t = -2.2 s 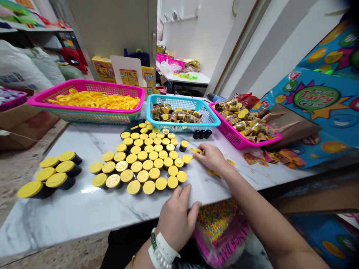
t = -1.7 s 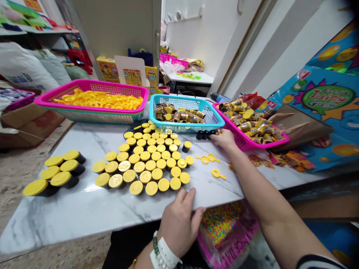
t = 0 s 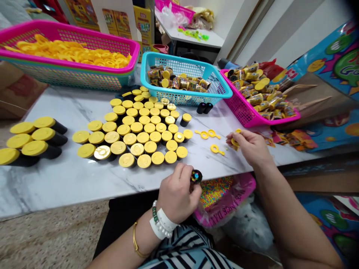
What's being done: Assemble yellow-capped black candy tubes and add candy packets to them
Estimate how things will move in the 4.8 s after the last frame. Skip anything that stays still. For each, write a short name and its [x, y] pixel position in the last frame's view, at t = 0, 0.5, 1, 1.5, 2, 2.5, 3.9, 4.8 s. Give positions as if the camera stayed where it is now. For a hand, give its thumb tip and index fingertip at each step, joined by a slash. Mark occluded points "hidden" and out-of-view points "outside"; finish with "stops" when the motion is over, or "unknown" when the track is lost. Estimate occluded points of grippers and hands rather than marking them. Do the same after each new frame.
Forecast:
black candy tube: [196, 177] [198, 173] [195, 175] [198, 178] [198, 177] [204, 149] [192, 148] [192, 148]
black candy tube: [208, 108] [208, 108] [208, 108] [208, 108] [208, 108] [208, 108] [197, 173] [200, 174]
yellow flip cap: [235, 141] [205, 177] [199, 174] [200, 175] [200, 175] [204, 145] [192, 146] [192, 146]
yellow flip cap: [215, 149] [215, 149] [215, 149] [215, 149] [215, 149] [215, 149] [215, 149] [204, 160]
left hand: [193, 183]/[195, 174] [196, 180]/[197, 172] [203, 179]/[199, 171] [205, 182]/[201, 168] [203, 178]/[201, 171] [194, 175]/[192, 163] [205, 181]/[199, 165] [205, 183]/[197, 172]
right hand: [230, 132]/[227, 137] [206, 172]/[204, 166] [199, 166]/[196, 166] [203, 167]/[195, 162] [197, 172]/[201, 165] [197, 156]/[200, 150] [216, 156]/[215, 146] [208, 161]/[200, 155]

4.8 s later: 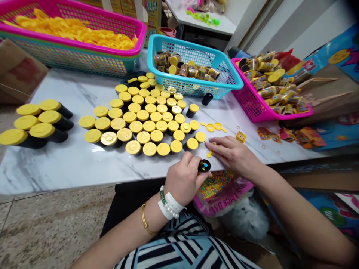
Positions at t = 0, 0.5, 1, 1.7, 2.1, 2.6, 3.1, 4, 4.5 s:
black candy tube: [204, 166] [207, 167] [207, 168] [203, 167] [202, 167] [203, 168] [198, 149] stops
black candy tube: [207, 99] [207, 99] [207, 99] [207, 99] [207, 99] [207, 99] [207, 99] [210, 162] [202, 163]
yellow flip cap: [210, 152] [222, 166] [207, 168] [206, 166] [205, 165] [206, 166] [200, 147] stops
left hand: [210, 174]/[202, 163] [211, 175]/[201, 166] [208, 172]/[202, 166] [210, 175]/[205, 160] [209, 173]/[206, 161] [208, 172]/[205, 163] [203, 172]/[203, 173] [211, 173]/[208, 156] [204, 169]/[204, 159]
right hand: [214, 154]/[206, 147] [220, 166]/[221, 161] [208, 160]/[210, 160] [206, 160]/[209, 164] [215, 145]/[218, 156] [204, 166]/[205, 160] [201, 145]/[202, 149] [213, 168]/[208, 156] [220, 140]/[220, 125]

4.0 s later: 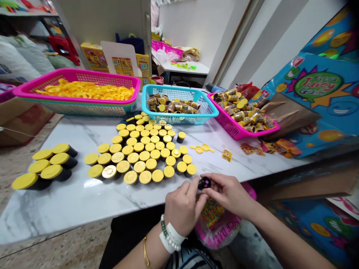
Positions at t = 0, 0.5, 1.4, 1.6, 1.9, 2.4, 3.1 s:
black candy tube: [204, 183] [197, 185] [199, 187] [200, 190] [199, 190] [201, 188] [203, 192]
yellow flip cap: [206, 148] [205, 147] [202, 188] [201, 187] [200, 187] [202, 186] [203, 189]
left hand: [204, 194]/[199, 177] [198, 191]/[197, 181] [199, 193]/[197, 183] [199, 193]/[199, 184] [204, 192]/[200, 186] [208, 196]/[201, 179] [205, 193]/[203, 179]
right hand: [205, 189]/[200, 178] [209, 161]/[207, 147] [203, 187]/[201, 184] [199, 184]/[200, 181] [198, 184]/[199, 185] [201, 183]/[205, 183] [204, 184]/[201, 184]

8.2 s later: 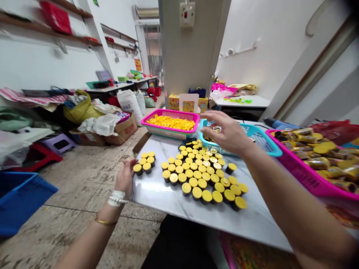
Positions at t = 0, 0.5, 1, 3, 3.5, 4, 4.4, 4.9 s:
bunch of yellow-capped black tubes: [145, 162] [156, 159] [172, 155] stops
small orange candy packet: hidden [304, 212] [304, 212] outside [294, 205] [260, 205] stops
small yellow candy packet: hidden hidden hidden hidden [300, 204] [268, 238] outside [187, 254]
left hand: [128, 156]/[137, 157] [149, 145]/[158, 148] [165, 142]/[173, 145] unknown

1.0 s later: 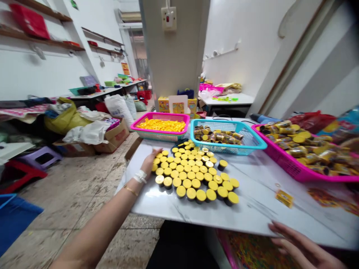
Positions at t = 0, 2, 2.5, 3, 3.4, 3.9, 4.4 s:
small orange candy packet: [284, 198] [325, 191] [273, 193] [246, 197] stops
small yellow candy packet: hidden hidden [278, 191] [255, 228] outside [182, 261] outside

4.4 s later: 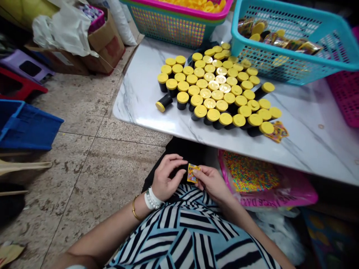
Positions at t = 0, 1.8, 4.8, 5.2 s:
small yellow candy packet: [194, 173] [191, 167] [202, 174] [201, 173]
blue basket of labeled tubes: [292, 43] [292, 43] hidden [296, 192]
left hand: [182, 169]/[187, 165] [194, 162]/[190, 165] [204, 173]/[199, 175] [202, 173]/[197, 173]
right hand: [192, 170]/[193, 178] [301, 131]/[286, 136] unknown

